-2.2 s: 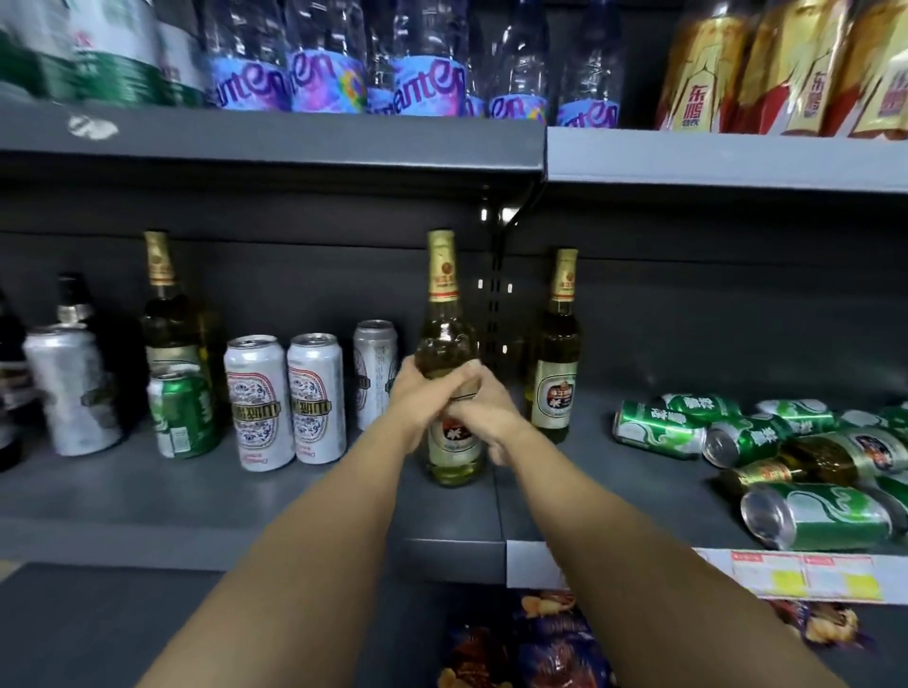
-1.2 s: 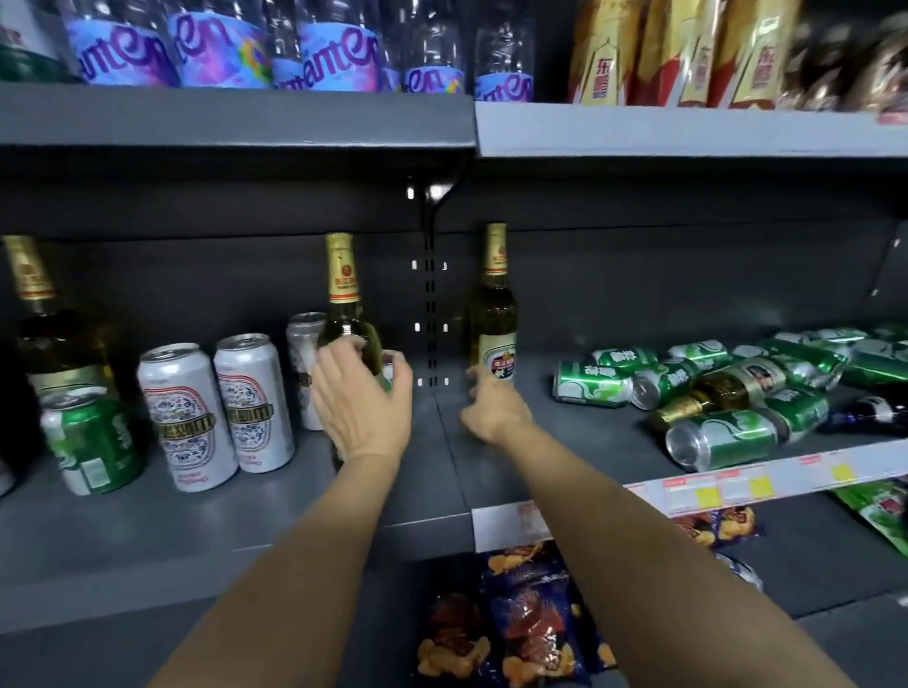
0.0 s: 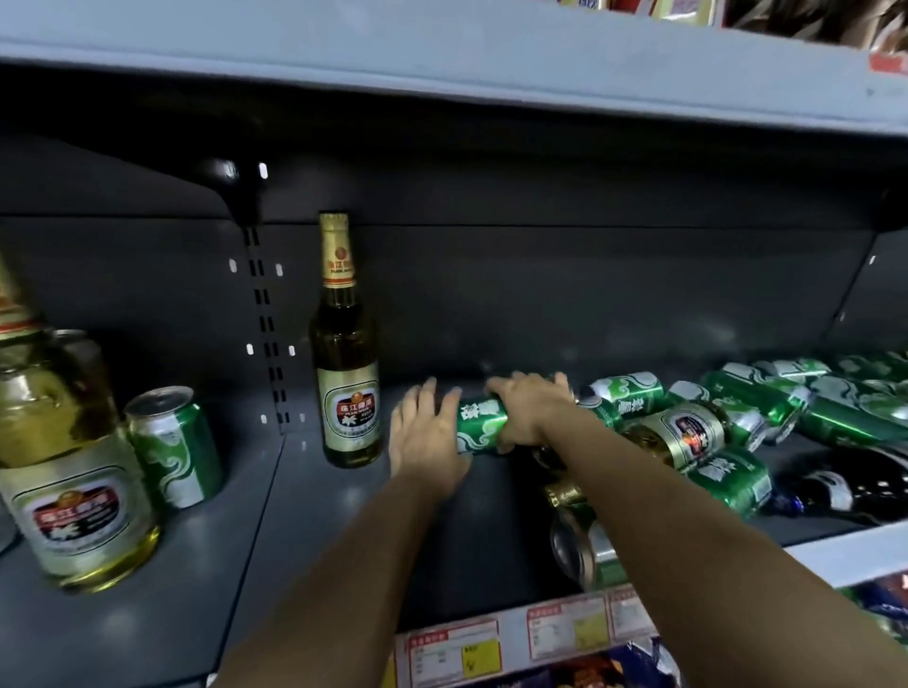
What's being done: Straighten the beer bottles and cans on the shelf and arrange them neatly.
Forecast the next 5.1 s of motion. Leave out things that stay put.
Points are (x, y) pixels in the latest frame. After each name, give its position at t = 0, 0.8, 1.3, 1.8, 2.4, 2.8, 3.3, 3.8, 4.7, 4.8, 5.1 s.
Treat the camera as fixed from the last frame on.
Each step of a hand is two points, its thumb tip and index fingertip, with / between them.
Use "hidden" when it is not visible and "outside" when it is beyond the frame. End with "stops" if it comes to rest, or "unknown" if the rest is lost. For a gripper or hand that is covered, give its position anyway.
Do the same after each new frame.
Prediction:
green beer can: (475, 424) (451, 392) (444, 392) stops
green beer can: (575, 414) (548, 431) (476, 406) (406, 428) (393, 433) (407, 440) stops
green beer can: (528, 400) (528, 400) (526, 402) (525, 405) (518, 397) (518, 383) stops
gold-necked beer bottle: (664, 440) (664, 440) (664, 440) (664, 440) (664, 440) (629, 457) (614, 397) (581, 358) (584, 349) stops
green beer can: (589, 546) (589, 546) (589, 546) (589, 546) (589, 546) (589, 546) (589, 546) (589, 546) (565, 459) (527, 449) (502, 447)
green beer can: (728, 484) (728, 484) (728, 484) (728, 484) (728, 484) (728, 484) (728, 484) (728, 484) (728, 484) (728, 484) (697, 492)
left hand: (468, 445)/(453, 378) (466, 406)/(419, 372) (510, 425)/(455, 387) (440, 440)/(391, 418) (489, 406)/(461, 392) (587, 458)/(551, 486) (579, 350)/(557, 362) (591, 407)/(550, 397) (594, 477)/(548, 421) (563, 452)/(491, 411) (538, 444)/(463, 424)
right hand: (495, 449)/(487, 389) (567, 449)/(530, 405) (485, 425)/(481, 393) (529, 412)/(511, 363) (499, 397)/(534, 366) (581, 405)/(568, 411) (620, 439)/(611, 369) (559, 361)/(581, 345) (691, 439)/(661, 434) (712, 468)/(653, 426) (703, 522)/(651, 448)

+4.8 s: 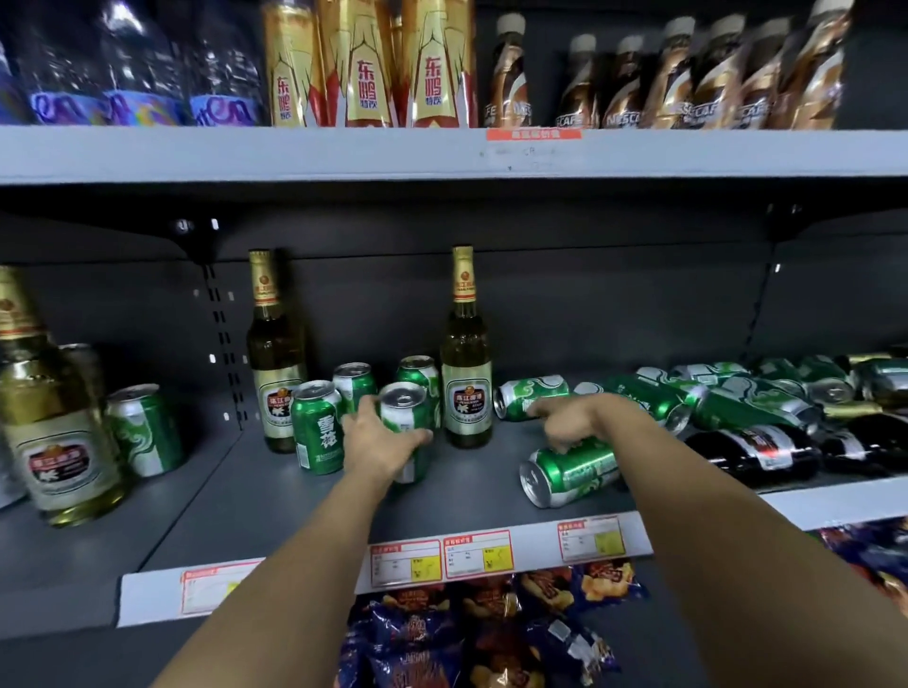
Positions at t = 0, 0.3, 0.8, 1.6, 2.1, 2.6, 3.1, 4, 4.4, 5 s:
green beer can: (406, 430) (390, 430) (389, 421) (390, 431) stops
green beer can: (569, 472) (556, 468) (455, 420) (444, 430) stops
dark beer bottle with blue cap: (749, 455) (749, 455) (749, 455) (749, 455) (727, 461) (649, 409) (528, 387) (524, 398) stops
green beer can: (617, 411) (617, 411) (617, 411) (617, 411) (617, 411) (617, 411) (617, 411) (612, 405) (622, 385) (617, 378)
green beer can: (532, 397) (532, 397) (532, 397) (532, 397) (532, 397) (532, 397) (532, 397) (532, 397) (532, 397) (558, 403)
left hand: (433, 432)/(383, 401) (418, 426)/(362, 412) (411, 426)/(356, 397) (545, 428)/(527, 420) (652, 446)/(650, 477) (612, 392)/(588, 388) (551, 429)/(506, 381) (615, 450)/(600, 410) (642, 423)/(591, 385) (558, 408)/(533, 372)
right hand: (561, 445)/(530, 416) (556, 493)/(534, 436) (422, 426)/(448, 403) (610, 406)/(625, 406) (711, 500)/(687, 420) (618, 423)/(644, 395) (500, 395)/(530, 383) (616, 432)/(622, 377) (606, 373)/(623, 352) (590, 365)/(605, 344)

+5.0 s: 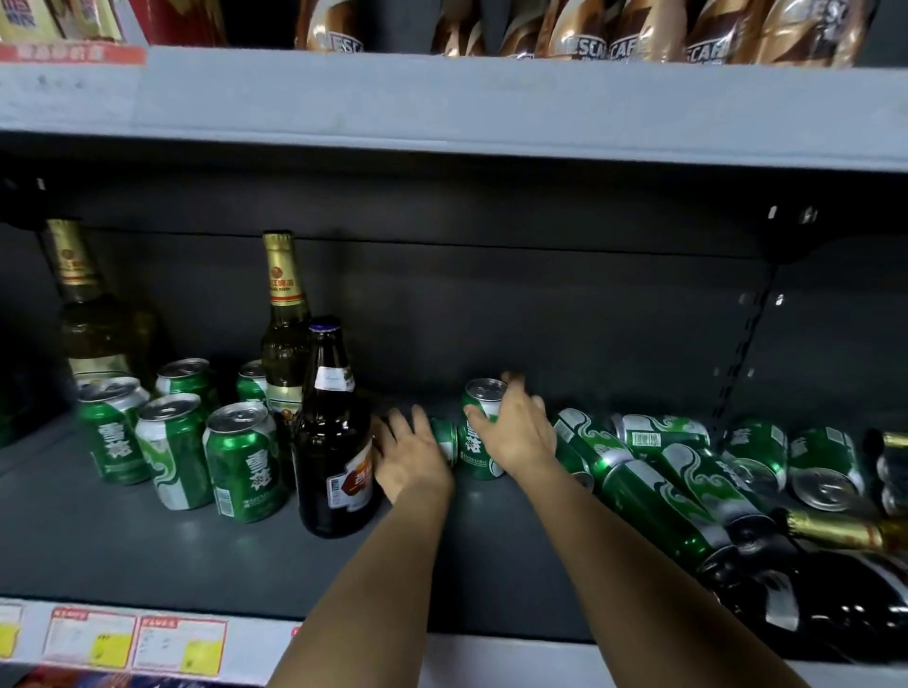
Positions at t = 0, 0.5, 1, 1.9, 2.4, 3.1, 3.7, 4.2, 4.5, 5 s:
green beer can: (485, 427) (494, 420) (501, 418) (504, 398) stops
green beer can: (433, 440) (439, 422) (454, 424) (431, 424) (418, 424) stops
green beer can: (572, 462) hidden hidden (553, 461) (526, 447) (456, 446) (464, 454) stops
green beer can: (664, 512) (664, 512) (664, 512) (664, 512) (664, 512) (648, 517) (547, 462) (552, 447) stops
green beer can: (592, 441) (592, 441) (592, 441) (592, 441) (592, 441) (592, 441) (592, 441) (590, 436) (607, 429) (583, 432)
left hand: (426, 448)/(409, 396) (452, 443)/(418, 416) (458, 437)/(421, 408) (447, 419)/(427, 372) (563, 486)/(508, 433) (530, 474)/(517, 413) (574, 490)/(523, 448) (573, 459)/(546, 393) (570, 463)/(548, 391) (567, 463)/(551, 411)
right hand: (469, 401)/(504, 375) (482, 390)/(519, 362) (485, 393)/(518, 372) (542, 478)/(567, 416) (499, 439)/(533, 400) (616, 513)/(654, 440) (595, 412)/(594, 404) (585, 464)/(623, 414) (584, 418)/(629, 388) (589, 385)/(633, 387)

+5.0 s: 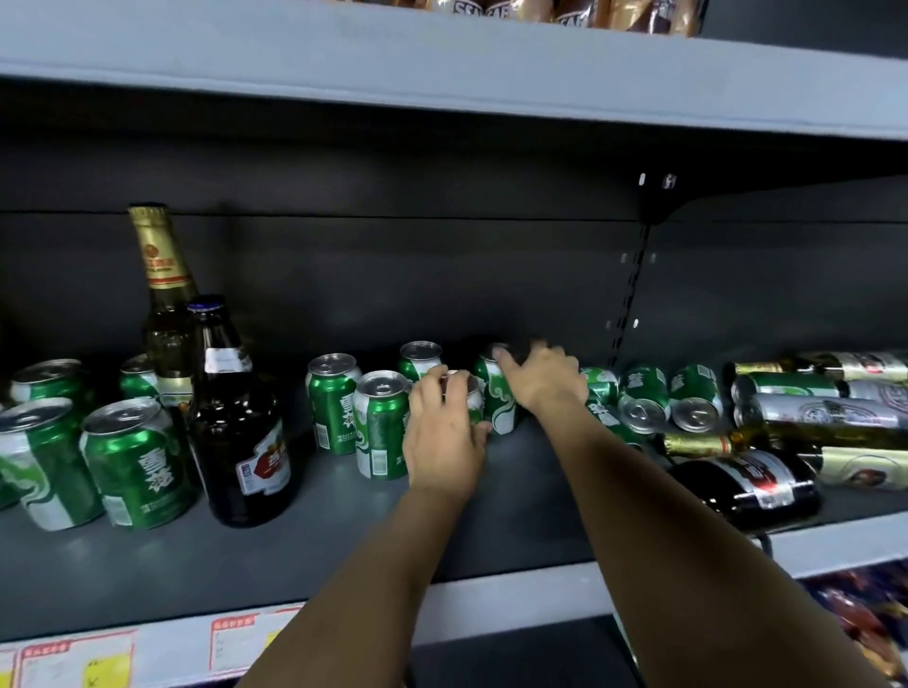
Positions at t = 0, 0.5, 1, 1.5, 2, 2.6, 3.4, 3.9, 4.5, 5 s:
green beer can: (465, 404) (450, 424) stops
green beer can: (497, 392) (497, 365) stops
green beer can: (610, 423) (566, 417) (544, 406) (540, 420) stops
green beer can: (643, 399) (643, 399) (643, 399) (643, 399) (643, 399) (643, 399) (674, 401) (672, 377) (692, 373) (692, 373)
green beer can: (695, 397) (695, 397) (695, 397) (695, 397) (695, 397) (695, 397) (695, 397) (695, 397) (686, 406) (681, 411)
left hand: (482, 420)/(463, 373) (522, 444)/(529, 388) (552, 431)/(516, 353) (617, 419)/(611, 400) (595, 395)/(545, 365) (602, 384)/(564, 361) (622, 402)/(637, 398) (633, 409)/(638, 396) (675, 402)/(667, 416) (683, 415)/(659, 425)
right hand: (497, 346)/(537, 345) (564, 411)/(607, 369) (523, 370)/(524, 355) (642, 393)/(629, 377) (624, 396)/(595, 356) (599, 393)/(582, 359) (641, 388)/(675, 376) (642, 361)/(662, 353) (687, 392)/(727, 376) (701, 403)/(705, 385)

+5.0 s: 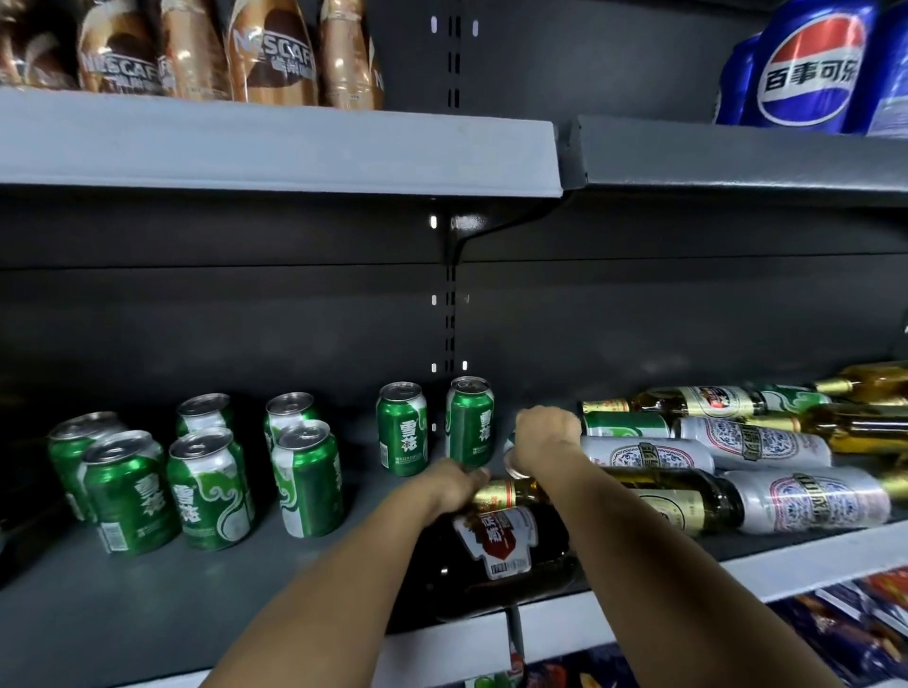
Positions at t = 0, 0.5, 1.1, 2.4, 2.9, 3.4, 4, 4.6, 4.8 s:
green beer can: (525, 454) (542, 413) (572, 405) stops
gold-necked beer bottle: (638, 502) (598, 500) (585, 497) (547, 394) stops
dark beer bottle with red cap: (485, 559) (485, 559) (485, 559) (484, 566) (469, 563) (468, 484) (406, 431) (406, 440) (420, 431)
left hand: (486, 464)/(476, 474) (491, 467)/(477, 478) (488, 457)/(475, 474) (550, 590)/(518, 515) (454, 653)/(417, 531) (440, 458)/(479, 369) (408, 482)/(377, 448) (456, 498)/(428, 485) (553, 494)/(539, 477)
right hand: (518, 448)/(529, 428) (563, 392)/(564, 403) (529, 465)/(536, 456) (543, 374)/(591, 364) (468, 583)/(469, 508) (436, 524)/(465, 439) (375, 474)/(410, 437) (566, 447)/(572, 446) (635, 465)/(640, 431)

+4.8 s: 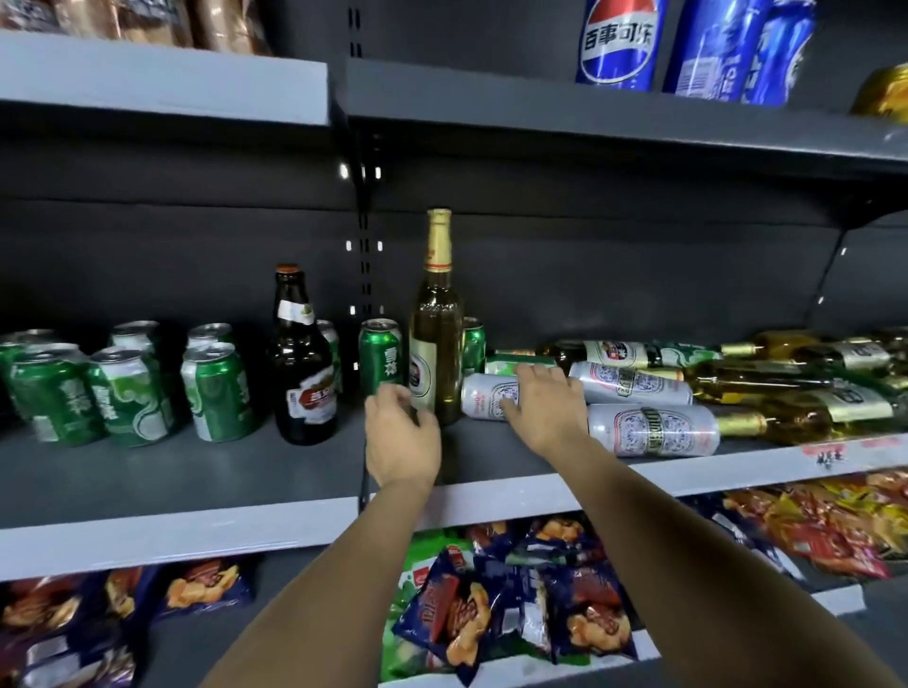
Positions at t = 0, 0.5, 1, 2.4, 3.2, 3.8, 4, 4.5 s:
tall white beer can: (499, 397) (517, 397) (540, 338) (299, 406) stops
left hand: (419, 410)/(409, 395) (501, 421)/(490, 411) (544, 370)/(497, 358) (376, 377)/(337, 371) (517, 375)/(481, 368) (534, 360)/(506, 362) (535, 371)/(501, 366) (526, 382)/(495, 386)
right hand: (502, 393)/(516, 367) (534, 411)/(528, 367) (534, 384)/(553, 354) (452, 409)/(445, 380) (534, 387)/(524, 341) (532, 383)/(535, 364) (535, 396)/(528, 379) (614, 442)/(588, 413)

